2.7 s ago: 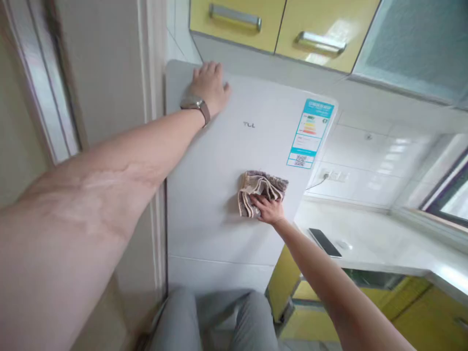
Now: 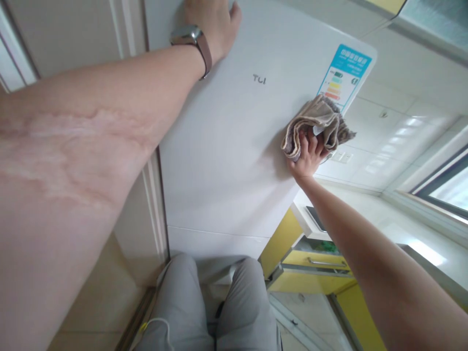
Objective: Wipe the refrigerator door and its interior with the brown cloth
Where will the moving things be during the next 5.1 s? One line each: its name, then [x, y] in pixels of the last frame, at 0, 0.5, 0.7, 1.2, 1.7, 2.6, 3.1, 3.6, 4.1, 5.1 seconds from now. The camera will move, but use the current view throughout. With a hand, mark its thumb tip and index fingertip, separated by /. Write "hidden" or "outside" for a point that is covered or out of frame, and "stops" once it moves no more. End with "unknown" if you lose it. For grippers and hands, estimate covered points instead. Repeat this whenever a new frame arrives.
brown cloth: [317, 128] [297, 166] [290, 181] [257, 232] [230, 174] [283, 87] [266, 126] [259, 142] [256, 150] [253, 161]
right hand: [286, 154]/[299, 133] [275, 185]/[282, 170] [272, 198]/[277, 183] [256, 244]/[251, 238] [241, 187]/[227, 179] [263, 123]/[267, 95] [252, 152]/[252, 130] [250, 165]/[247, 147] [249, 172]/[245, 155] [246, 181]/[242, 166]

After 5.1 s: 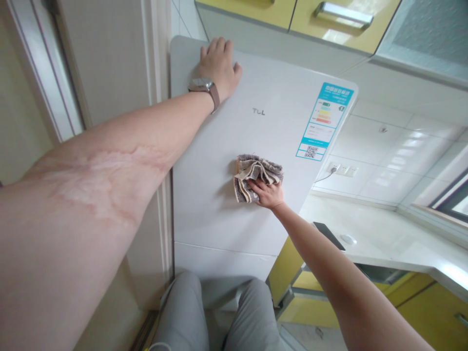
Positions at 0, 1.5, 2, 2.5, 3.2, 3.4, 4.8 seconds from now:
brown cloth: [257, 176] [257, 177] [257, 177] [253, 190] [236, 252] hidden [205, 163]
left hand: [234, 67]/[232, 53] [235, 66]/[232, 53] [234, 66]/[233, 53] [235, 66]/[233, 53] [234, 66]/[234, 53] [234, 66]/[235, 55] [248, 66]/[244, 52]
right hand: [251, 196]/[246, 182] [250, 196]/[246, 181] [251, 196]/[247, 182] [250, 207]/[244, 194] [246, 259]/[236, 261] unknown

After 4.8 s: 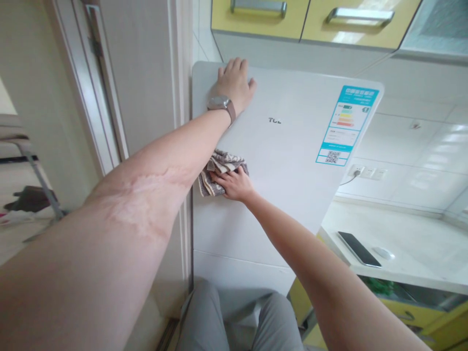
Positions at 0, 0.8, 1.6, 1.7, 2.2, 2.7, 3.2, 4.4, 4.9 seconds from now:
brown cloth: [222, 173] [234, 257] [309, 98] [311, 103] [304, 129] [295, 156] [292, 168] [287, 189] [281, 215]
left hand: [263, 80]/[257, 67] [251, 80]/[255, 71] [258, 77]/[250, 70] [250, 79]/[248, 72] [249, 81]/[248, 69] [249, 81]/[249, 70] [253, 77]/[249, 69] [249, 82]/[248, 71] [248, 82]/[248, 71]
right hand: [220, 190]/[210, 174] [245, 264]/[238, 266] [296, 134]/[296, 110] [294, 133]/[298, 108] [288, 157]/[292, 135] [282, 180]/[284, 159] [281, 190]/[282, 171] [281, 207]/[277, 191] [281, 230]/[274, 216]

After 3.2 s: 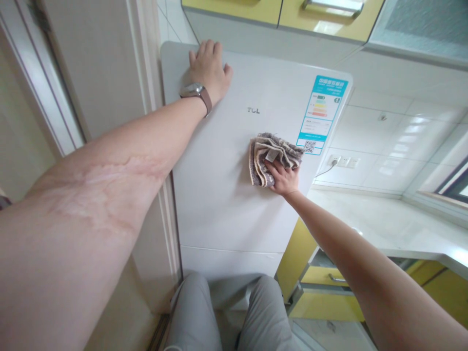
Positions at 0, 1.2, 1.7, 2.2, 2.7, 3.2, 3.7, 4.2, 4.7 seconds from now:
brown cloth: [273, 159] [270, 179] [266, 205] [259, 193] [251, 179] [340, 55] [342, 93] [313, 180] [294, 162]
left hand: [228, 62]/[224, 54] [225, 68]/[223, 56] [224, 68]/[223, 56] [225, 67]/[224, 53] [224, 67]/[225, 54] [235, 68]/[236, 50] [234, 57]/[233, 52] [226, 66]/[224, 55] [226, 67]/[223, 56]
right hand: [264, 180]/[264, 162] [265, 197]/[261, 182] [266, 219]/[259, 206] unknown

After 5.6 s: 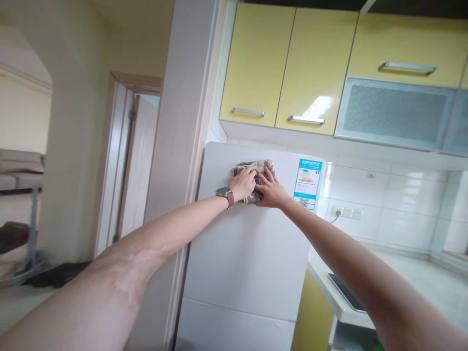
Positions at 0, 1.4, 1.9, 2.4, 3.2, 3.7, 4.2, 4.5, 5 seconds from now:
brown cloth: [254, 180] [258, 179] [259, 179] [253, 195] [217, 265] [221, 189] [218, 180] [216, 151] [287, 173]
left hand: [254, 179]/[257, 177] [266, 178]/[270, 160] [264, 182]/[268, 165] [261, 199]/[264, 181] [220, 261]/[223, 248] [230, 183]/[231, 173] [225, 178]/[220, 165] [227, 146]/[215, 138] [295, 181]/[299, 165]
right hand: [257, 202]/[250, 185] [311, 158]/[310, 159] unknown

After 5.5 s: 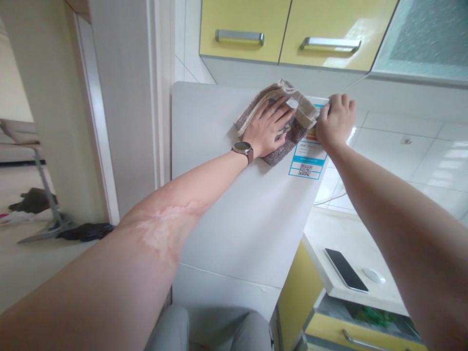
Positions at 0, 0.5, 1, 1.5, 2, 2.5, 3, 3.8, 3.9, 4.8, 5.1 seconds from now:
brown cloth: [278, 121] [256, 116] [229, 163] [204, 215] [196, 230] [210, 139] [201, 129] [183, 176] [183, 181] [184, 229] [185, 239]
left hand: [285, 135]/[296, 109] [268, 129]/[272, 100] [240, 172]/[241, 150] [211, 222]/[214, 208] [201, 231]/[204, 220] [221, 140]/[218, 122] [210, 139]/[209, 118] [194, 180]/[190, 166] [193, 186]/[190, 172] [191, 235]/[186, 231] [191, 245]/[186, 244]
right hand: [329, 96]/[318, 105] [327, 106]/[322, 106] [328, 108]/[323, 106] [327, 109]/[323, 107] [325, 106]/[321, 108] [327, 110]/[323, 108] [330, 108]/[325, 105] stops

